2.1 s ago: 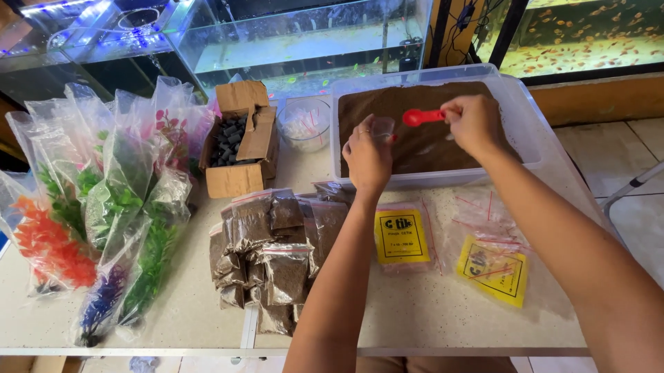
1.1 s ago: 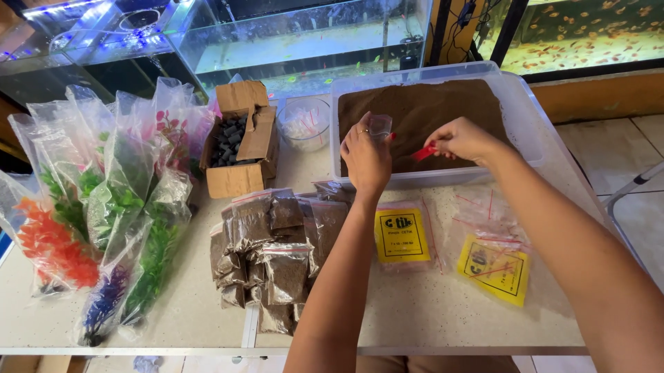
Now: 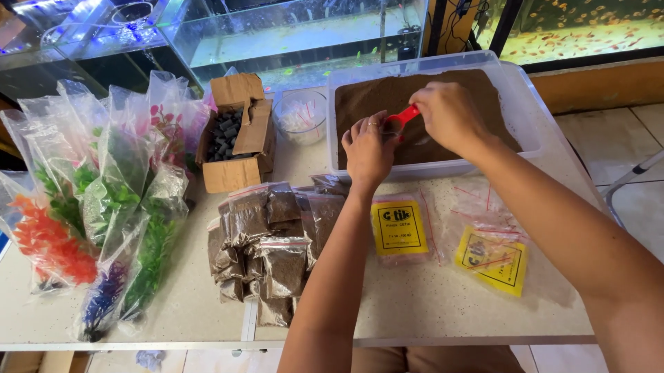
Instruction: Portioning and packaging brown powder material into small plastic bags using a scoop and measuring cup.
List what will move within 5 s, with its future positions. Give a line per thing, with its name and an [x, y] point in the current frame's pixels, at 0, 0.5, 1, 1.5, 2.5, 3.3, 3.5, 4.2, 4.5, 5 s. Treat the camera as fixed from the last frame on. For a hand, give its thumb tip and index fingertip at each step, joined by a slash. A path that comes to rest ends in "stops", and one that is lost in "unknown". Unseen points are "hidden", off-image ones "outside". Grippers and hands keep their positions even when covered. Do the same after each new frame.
red plastic scoop: [406, 115] [431, 114] [418, 157] [433, 142] [408, 112] [403, 137] [398, 147] [436, 130] [432, 104] [401, 112]
small clear zip bag: [389, 131] [387, 126] [387, 125] [388, 126] [390, 128] [381, 122] [380, 120] [383, 122] [386, 126] [387, 128]
left hand: [397, 140]/[384, 114] [395, 135]/[377, 111] [395, 135]/[377, 111] [397, 135]/[377, 112] [396, 135]/[387, 113] [389, 130]/[370, 109] [388, 128]/[367, 108] [391, 130]/[372, 109] [390, 137]/[380, 112] [394, 135]/[385, 113]
right hand: [419, 104]/[412, 106] [448, 109]/[442, 106] [429, 151]/[422, 148] [443, 136]/[438, 133] [428, 100]/[418, 114] [417, 131]/[412, 128] [401, 144]/[397, 140] [451, 123]/[447, 117] [456, 97]/[446, 97] [415, 97]/[409, 104]

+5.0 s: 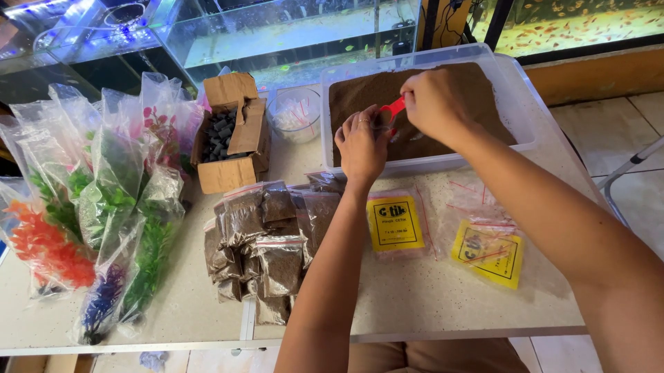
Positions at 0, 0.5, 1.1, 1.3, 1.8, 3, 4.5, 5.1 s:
red plastic scoop: [395, 107] [433, 103] [416, 153] [417, 152] [435, 117] [427, 113] [416, 154] [416, 154]
small clear zip bag: [382, 123] [382, 121] [382, 120] [382, 120] [382, 122] [381, 119] [416, 224] [412, 218]
left hand: [389, 130]/[379, 108] [390, 130]/[372, 107] [389, 131]/[372, 107] [389, 131]/[372, 107] [390, 132]/[372, 108] [391, 127]/[372, 106] [402, 208]/[402, 197] [397, 207]/[399, 210]
right hand: [409, 92]/[402, 99] [453, 96]/[448, 94] [427, 147]/[421, 143] [428, 145]/[424, 143] [456, 108]/[451, 103] [453, 109]/[447, 102] [413, 218]/[403, 203] [427, 204]/[425, 199]

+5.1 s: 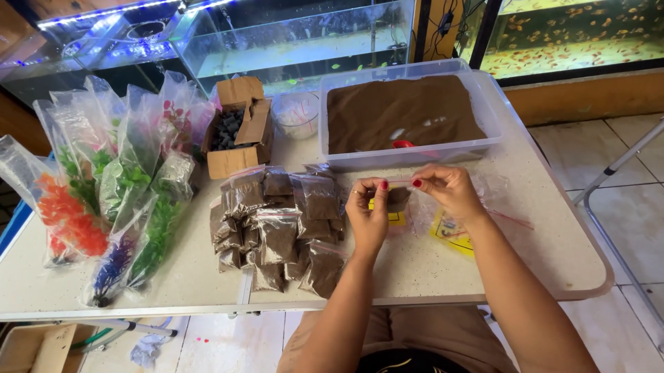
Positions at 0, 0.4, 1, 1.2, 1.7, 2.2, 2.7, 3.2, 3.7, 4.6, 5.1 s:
small clear zip bag: [397, 194] [398, 194] [403, 199] [404, 201] [406, 202] [403, 200] [406, 202] [410, 191] [259, 160] [260, 183] [260, 180]
bunch of empty clear zip bags: [490, 193] [490, 193] [490, 193] [490, 193] [490, 193] [490, 193] [490, 193] [490, 193] [490, 193] [490, 193] [459, 196]
left hand: [384, 181]/[386, 185] [383, 181]/[384, 185] [396, 184]/[397, 184] [401, 186]/[402, 187] [403, 187]/[402, 190] [396, 184]/[396, 187] [395, 185]/[396, 187] [421, 199]/[411, 189] [257, 165]/[248, 160] [285, 186]/[265, 171] [376, 243]/[373, 235]
right hand: [411, 183]/[410, 179] [412, 182]/[414, 179] [410, 187]/[411, 185] [405, 190]/[408, 188] [405, 189]/[410, 190] [407, 186]/[409, 187] [410, 182]/[412, 180] [425, 172]/[422, 164] [436, 159]/[434, 154] [464, 214]/[468, 193] [455, 226]/[466, 227]

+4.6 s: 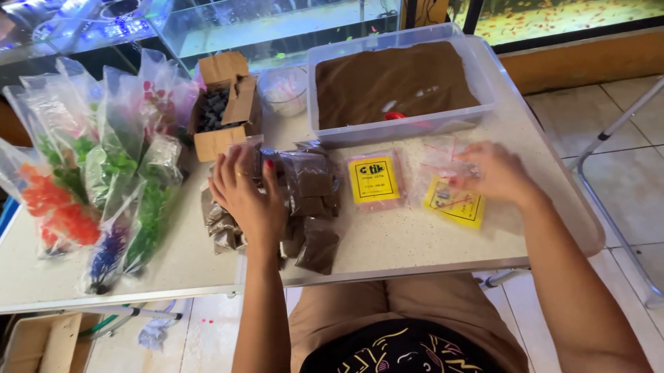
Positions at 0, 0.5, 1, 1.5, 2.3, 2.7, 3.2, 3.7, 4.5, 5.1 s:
small clear zip bag: hidden hidden hidden [433, 181] [378, 182] [392, 231] [426, 222] [415, 219] [406, 201] [406, 190]
bunch of empty clear zip bags: [448, 159] [448, 164] [463, 145] [451, 166] [459, 162] stops
left hand: [271, 163]/[249, 148] [366, 215]/[362, 207] [384, 215]/[383, 205] [417, 179]/[417, 185] [374, 179]/[377, 185] [382, 218]/[383, 222] [376, 207]/[369, 196] [419, 230]/[409, 223] [395, 209]/[397, 208] [391, 195]/[389, 190]
right hand: [455, 183]/[458, 162] [446, 195]/[456, 195] [495, 134]/[486, 137] [459, 170]/[462, 171] [474, 173]/[483, 152] [410, 245]/[408, 240] [424, 224]/[427, 226] [412, 215]/[420, 229] [409, 210]/[419, 219] [422, 186]/[422, 185]

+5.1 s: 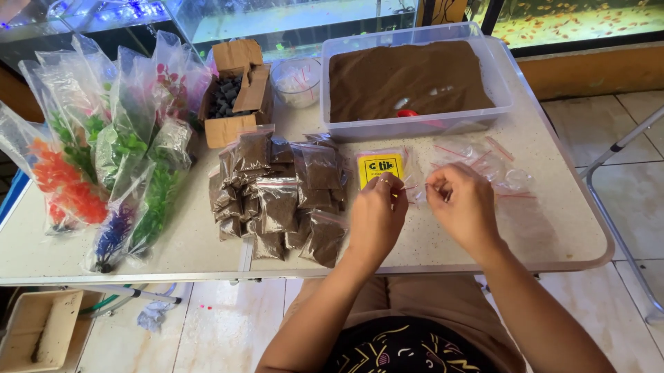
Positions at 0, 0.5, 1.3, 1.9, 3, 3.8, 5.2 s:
red plastic scoop: [408, 113] [408, 113] hidden hidden [424, 90] [407, 100] [411, 70]
small clear zip bag: [414, 191] [399, 173] [414, 130] [399, 98] [372, 83] [368, 78] [388, 88]
left hand: [398, 194]/[398, 189] [385, 175]/[383, 171] [433, 133]/[437, 110] [421, 95]/[415, 83] [387, 79]/[370, 64] [383, 74]/[364, 62] [400, 97]/[388, 75]
right hand: [431, 188]/[431, 186] [413, 201]/[412, 196] [425, 124]/[418, 132] [416, 91]/[416, 86] [445, 88]/[442, 88] [420, 94]/[417, 91] [430, 56]/[423, 61]

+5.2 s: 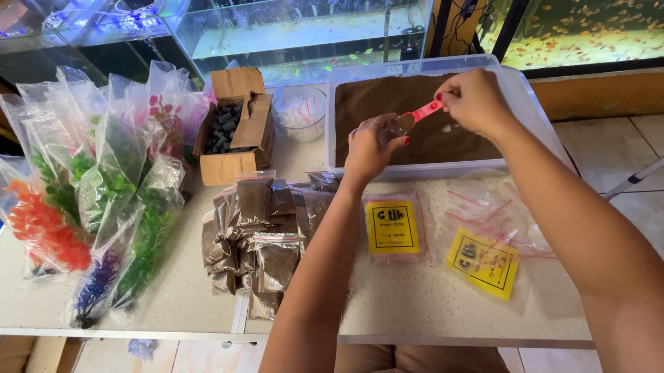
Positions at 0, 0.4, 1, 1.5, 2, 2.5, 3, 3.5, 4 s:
red plastic scoop: [421, 113] [424, 96] [411, 156] [426, 138] [433, 100] [405, 104] [400, 135] [406, 156] [440, 120]
small clear zip bag: [395, 130] [390, 128] [375, 118] [379, 119] [391, 126] [387, 125] [371, 115] [368, 115] [382, 120]
left hand: [409, 140]/[396, 115] [405, 131]/[387, 113] [389, 118]/[365, 103] [393, 121]/[370, 104] [403, 133]/[390, 111] [399, 128]/[389, 106] [384, 115]/[360, 101] [382, 114]/[359, 101] [392, 126]/[377, 105]
right hand: [443, 99]/[434, 103] [446, 84]/[443, 85] [423, 148]/[420, 146] [443, 132]/[441, 124] [460, 92]/[456, 91] [423, 85]/[417, 90] [419, 127]/[415, 126] [417, 149]/[414, 145] [463, 112]/[458, 111]

